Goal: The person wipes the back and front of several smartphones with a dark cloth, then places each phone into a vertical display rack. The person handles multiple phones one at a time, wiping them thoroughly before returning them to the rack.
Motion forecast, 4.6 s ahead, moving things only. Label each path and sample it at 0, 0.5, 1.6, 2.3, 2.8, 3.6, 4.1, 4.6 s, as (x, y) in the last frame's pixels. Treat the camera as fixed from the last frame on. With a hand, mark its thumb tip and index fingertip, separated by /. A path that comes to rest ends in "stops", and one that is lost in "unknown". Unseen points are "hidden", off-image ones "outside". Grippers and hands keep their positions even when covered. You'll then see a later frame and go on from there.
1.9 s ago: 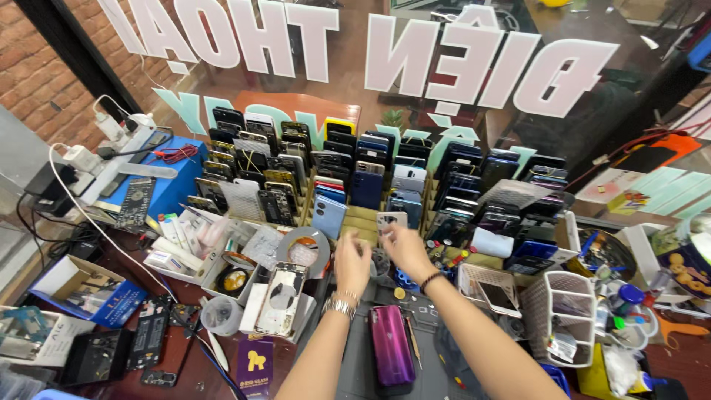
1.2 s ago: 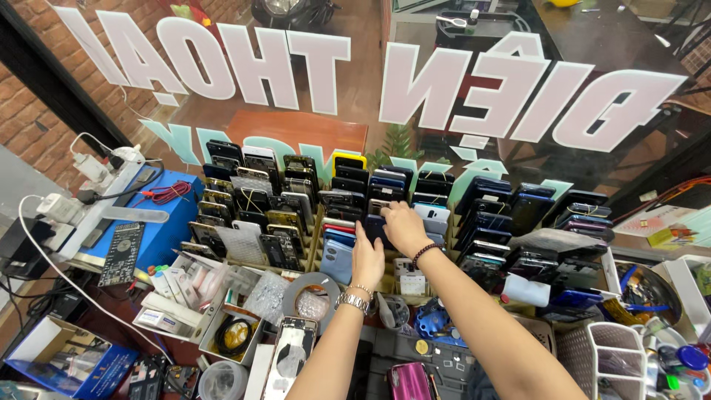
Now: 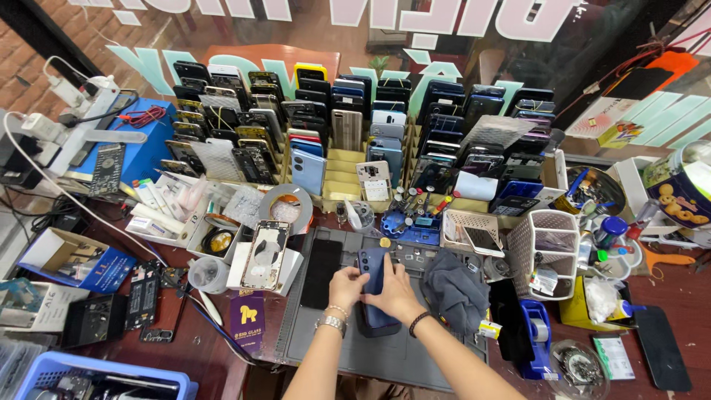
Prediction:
gold phone: (347, 130) (347, 130) (353, 144) (377, 292) (375, 278) stops
black LG phone with white sticker: hidden hidden hidden (345, 117) (345, 117) (347, 123) (347, 125) (354, 179)
bright blue phone: hidden hidden hidden hidden hidden hidden (353, 93) (349, 140)
left hand: (371, 272)/(364, 272) (352, 217)/(341, 209) (343, 156)/(341, 144) (365, 283)/(355, 273) (346, 144)/(334, 129) (335, 126)/(327, 107) (357, 131)/(351, 114) (357, 167)/(357, 165)
right hand: (362, 301)/(392, 254) (362, 220)/(369, 209) (366, 134)/(368, 126) (375, 290)/(380, 249) (365, 142)/(364, 124) (351, 123)/(356, 108) (355, 103)/(359, 93) (358, 113)/(359, 96)

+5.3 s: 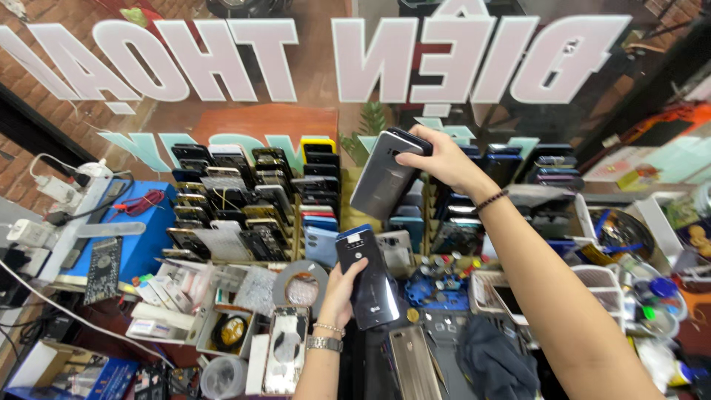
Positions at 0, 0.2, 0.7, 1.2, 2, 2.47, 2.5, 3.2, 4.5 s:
black LG phone with white sticker: (368, 279) (373, 306) (407, 357) (408, 362) (420, 365) (445, 353) (444, 353) hidden hidden
bright blue phone: (353, 231) (359, 259) (400, 313) (407, 317) (445, 350) hidden hidden hidden (469, 356)
silver Samsung phone: (386, 176) (428, 248) (474, 379) (461, 370) outside stops
dark blue gradient phone: (413, 138) (437, 189) hidden hidden (463, 342) (490, 341) (490, 342) (477, 344) (476, 380)
left hand: (364, 261)/(365, 256) (367, 283)/(368, 278) (404, 332)/(393, 323) (407, 338)/(396, 328) (424, 343)/(410, 328) (446, 334)/(417, 313) (447, 333)/(418, 312) (466, 320)/(454, 305) (496, 357)/(501, 347)
right hand: (398, 160)/(404, 151) (427, 209)/(432, 199) (452, 317)/(450, 315) (438, 318)/(437, 319) (465, 328)/(470, 313) (502, 329)/(502, 314) (504, 330)/(502, 313) (490, 331)/(490, 315) (505, 331)/(523, 314)

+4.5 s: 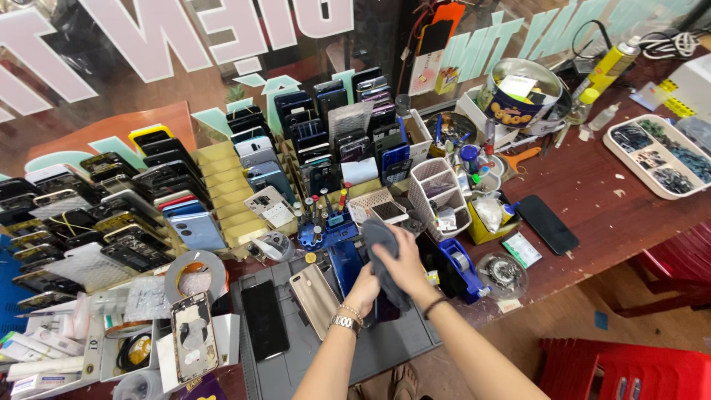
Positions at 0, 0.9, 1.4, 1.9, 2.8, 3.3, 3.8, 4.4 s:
dark blue gradient phone: (380, 291) (351, 255) (390, 273) (379, 267) (390, 252) (345, 240) (220, 151) (213, 145)
dark gray cloth: (384, 258) (393, 267) (408, 238) (424, 246) (423, 236) (417, 256) stops
left hand: (388, 266)/(393, 257) (359, 243)/(360, 239) (386, 249)/(392, 252) (377, 247)/(391, 257) (395, 267)/(390, 246) (351, 253)/(342, 234) (214, 173)/(193, 145) (236, 178)/(220, 164)
right hand: (385, 241)/(396, 222) (393, 254)/(404, 235) (407, 229)/(413, 221) (435, 230)/(432, 223) (419, 237)/(434, 218) (362, 216)/(358, 211) (242, 141)/(244, 133) (231, 138)/(225, 126)

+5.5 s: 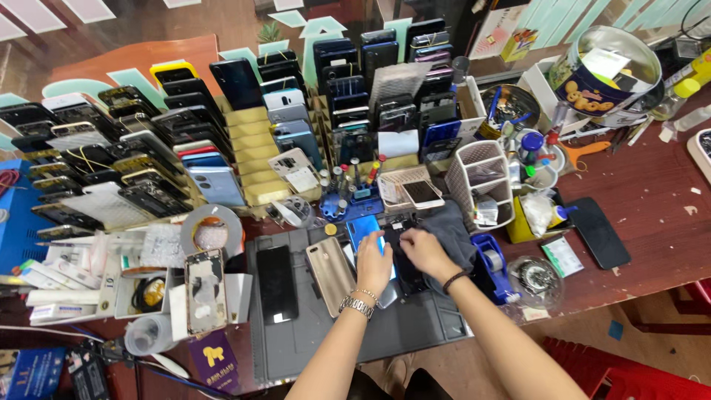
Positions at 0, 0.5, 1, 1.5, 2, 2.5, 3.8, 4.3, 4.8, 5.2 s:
black LG phone with white sticker: (407, 262) (399, 244) (415, 256) (401, 258) (393, 249) (407, 236) (434, 258) (429, 252) (414, 224) (410, 238)
dark gray cloth: (450, 239) (450, 239) (450, 239) (444, 235) (421, 256) (425, 268) stops
left hand: (387, 244)/(381, 233) (389, 268)/(382, 250) (406, 241)/(410, 238) (393, 240)/(408, 240) (399, 248)/(396, 227) (413, 242)/(405, 215) (406, 230)/(434, 229) (406, 222)/(430, 224) (417, 225)/(410, 203) (397, 211)/(415, 213)
right hand: (401, 240)/(401, 235) (397, 263)/(415, 226) (425, 246)/(421, 238) (447, 239)/(449, 220) (419, 247)/(430, 216) (401, 233)/(417, 199) (444, 231)/(446, 203) (437, 225)/(438, 199) (425, 221)/(425, 203) (421, 249)/(425, 242)

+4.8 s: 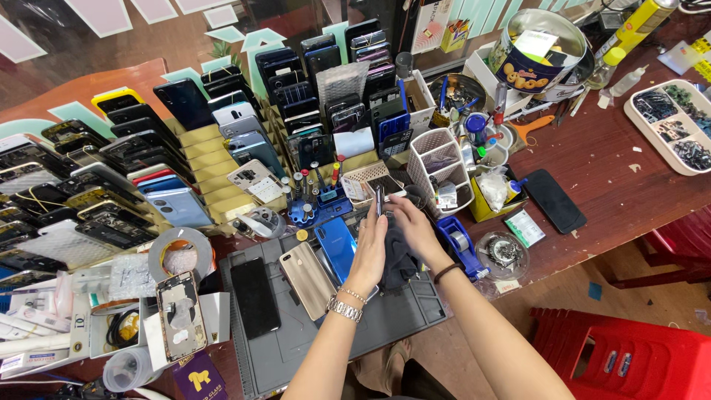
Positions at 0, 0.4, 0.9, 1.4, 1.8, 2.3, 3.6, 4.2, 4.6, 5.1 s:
black LG phone with white sticker: (379, 217) (376, 231) (390, 238) (394, 241) (369, 227) (357, 224) (178, 116) (181, 106) (203, 119) (181, 114)
dark gray cloth: (400, 256) (398, 256) (407, 227) (427, 225) (415, 232) (391, 240) (395, 249) stops
left hand: (382, 217)/(375, 197) (362, 207)/(382, 207) (368, 212)/(397, 217) (371, 213)/(405, 224) (342, 207)/(375, 202) (327, 209)/(362, 204) (181, 132)/(158, 100) (183, 119)/(169, 96) (208, 130)/(190, 109) (232, 132)/(231, 120)
right hand: (393, 213)/(391, 196) (394, 241)/(397, 233) (400, 227)/(399, 203) (424, 194)/(428, 186) (406, 244)/(398, 227) (396, 245)/(392, 229) (192, 98)/(189, 81) (197, 94)/(194, 83) (216, 112)/(212, 103) (237, 124)/(230, 109)

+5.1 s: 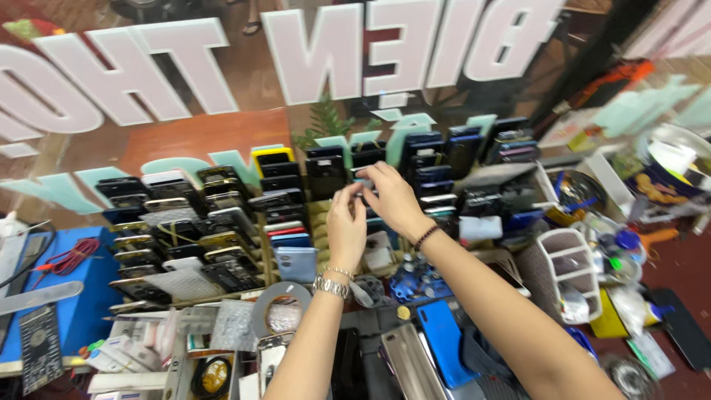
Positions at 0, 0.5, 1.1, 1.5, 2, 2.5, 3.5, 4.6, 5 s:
bright blue phone: (447, 343) (447, 343) (403, 311) (414, 321) (420, 316) (458, 303) (538, 325) (537, 322) (511, 297)
dark gray cloth: (489, 347) (489, 347) (462, 329) (486, 329) (483, 324) (473, 341) (586, 333) (561, 294) (554, 312)
left hand: (359, 199)/(360, 186) (453, 259)/(456, 251) (414, 322)/(381, 297) (415, 321)/(386, 305) (416, 311)/(394, 300) (441, 316)/(454, 303) (513, 298)/(535, 296) (536, 313)/(527, 301) (491, 277)/(486, 272)
right hand: (365, 190)/(362, 176) (477, 267)/(472, 257) (481, 351)/(464, 327) (500, 314)/(492, 296) (494, 310)/(487, 292) (473, 355)/(482, 332) (569, 316)/(579, 302) (556, 270)/(567, 256) (552, 289)/(538, 277)

